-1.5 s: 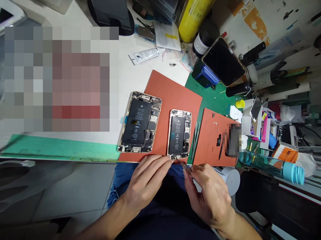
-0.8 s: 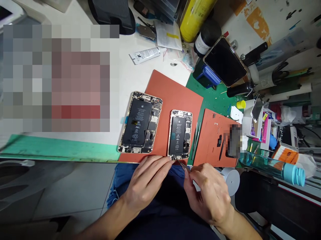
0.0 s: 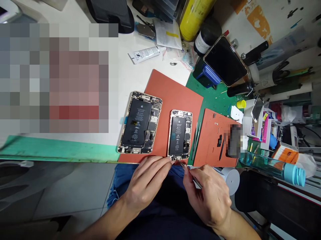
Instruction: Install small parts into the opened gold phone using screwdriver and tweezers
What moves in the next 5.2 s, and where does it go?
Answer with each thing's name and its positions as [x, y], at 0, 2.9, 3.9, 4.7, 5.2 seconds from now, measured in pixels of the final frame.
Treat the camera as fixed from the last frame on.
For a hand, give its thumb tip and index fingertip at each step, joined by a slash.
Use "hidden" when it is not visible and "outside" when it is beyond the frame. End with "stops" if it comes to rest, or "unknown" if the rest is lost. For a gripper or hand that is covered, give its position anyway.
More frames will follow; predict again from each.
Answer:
silver precision screwdriver with red cap: [189, 170] [210, 142] stops
right hand: [189, 172]/[187, 173] [217, 123]/[212, 123] [187, 154]/[180, 159] [186, 154]/[179, 156] [191, 155]/[190, 159]

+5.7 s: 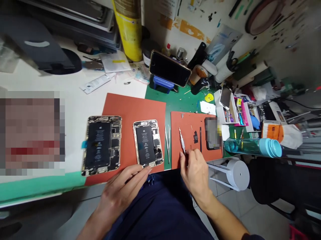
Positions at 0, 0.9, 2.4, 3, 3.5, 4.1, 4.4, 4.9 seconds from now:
silver precision screwdriver with red cap: [182, 142] [206, 135] [172, 167] [172, 168] [174, 177] [164, 173] [163, 173] [159, 173]
left hand: [141, 176]/[153, 172] [142, 172]/[152, 168] [145, 173]/[151, 171] [149, 175]/[151, 171] [153, 188]/[159, 178] [154, 189]/[159, 175] stops
right hand: [183, 153]/[184, 157] [205, 136]/[213, 135] [171, 165]/[181, 161] [172, 170]/[179, 163] [172, 179]/[175, 175] [163, 172]/[162, 170] [163, 172]/[163, 168] [159, 171]/[157, 168]

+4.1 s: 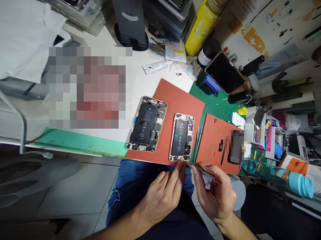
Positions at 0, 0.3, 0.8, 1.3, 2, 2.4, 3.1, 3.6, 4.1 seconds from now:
silver precision screwdriver with red cap: [202, 171] [201, 170] [199, 170] [193, 171] [193, 171] [191, 171] [232, 168] [237, 150] [235, 141]
left hand: [176, 180]/[183, 169] [176, 181]/[183, 170] [177, 181]/[183, 169] [176, 181]/[185, 169] [175, 181]/[184, 169] [174, 181]/[185, 168] [173, 186]/[184, 176] [169, 177]/[187, 180] [171, 181]/[184, 177]
right hand: [197, 168]/[200, 167] [196, 169]/[201, 166] [194, 167]/[198, 164] [189, 169]/[190, 169] [189, 168]/[189, 167] [189, 169]/[188, 168] [230, 166]/[246, 167] [236, 150]/[241, 150] [234, 142]/[239, 141]

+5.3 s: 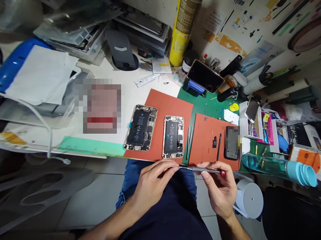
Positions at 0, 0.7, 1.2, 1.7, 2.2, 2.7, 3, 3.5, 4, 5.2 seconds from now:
silver precision screwdriver with red cap: [202, 170] [202, 170] [202, 171] [194, 169] [190, 167] [183, 164] [181, 163] [179, 161] [180, 162] [181, 167]
left hand: [175, 167]/[178, 168] [175, 169]/[179, 170] [174, 170]/[179, 171] [164, 166]/[173, 159] [164, 165]/[172, 157] [164, 165]/[172, 157] [165, 164]/[172, 157] [165, 164]/[172, 157] [165, 164]/[172, 157] [164, 166]/[171, 161]
right hand: [205, 173]/[211, 169] [205, 172]/[211, 169] [202, 174]/[208, 168] [192, 172]/[193, 168] [189, 168]/[186, 166] [183, 166]/[181, 163] [181, 165]/[178, 164] [181, 165]/[177, 163] [181, 163]/[178, 164] [183, 166]/[181, 170]

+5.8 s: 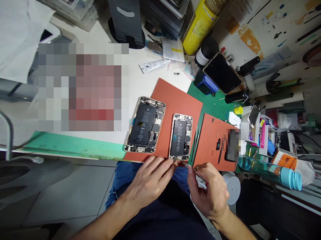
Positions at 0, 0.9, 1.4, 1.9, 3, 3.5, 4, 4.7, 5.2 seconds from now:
silver precision screwdriver with red cap: [192, 169] [192, 173] [193, 174] [195, 174] [212, 141] [208, 140] stops
small black phone component: [218, 145] [218, 145] [218, 145] [218, 145] [218, 145] [218, 145] [217, 142] [220, 146] [198, 157]
left hand: [171, 169]/[176, 165] [174, 169]/[177, 167] [174, 170]/[177, 166] [173, 169]/[176, 166] [174, 164]/[182, 157] [171, 162]/[180, 156] [170, 160]/[179, 156] [171, 162]/[180, 156] [172, 164]/[179, 158]

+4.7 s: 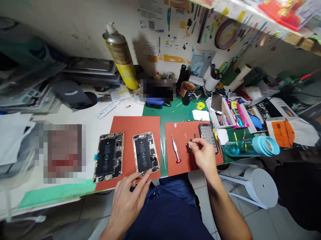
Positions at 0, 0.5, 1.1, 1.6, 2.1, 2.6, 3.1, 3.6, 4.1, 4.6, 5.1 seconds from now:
small black phone component: [191, 145] [163, 165] [161, 164] [163, 165] [161, 164] [162, 161] [158, 159] [156, 159] [155, 159] [155, 161] [157, 161]
left hand: [146, 179]/[150, 170] [147, 181]/[151, 172] [153, 169]/[152, 165] [154, 164]/[154, 163] [153, 163]/[155, 164] [155, 161]/[155, 158] [149, 170]/[151, 166] [150, 170]/[153, 166] [150, 174]/[153, 167] [149, 174]/[152, 168] [150, 175]/[152, 171]
right hand: [190, 142]/[190, 143] [164, 160]/[165, 157] [162, 159]/[160, 157] [166, 160]/[164, 159] [163, 159]/[161, 158] [163, 156]/[162, 156] [161, 154]/[158, 156] [159, 156]/[159, 156] [157, 157]/[156, 157] [157, 159]/[156, 160] [159, 158]/[158, 160]

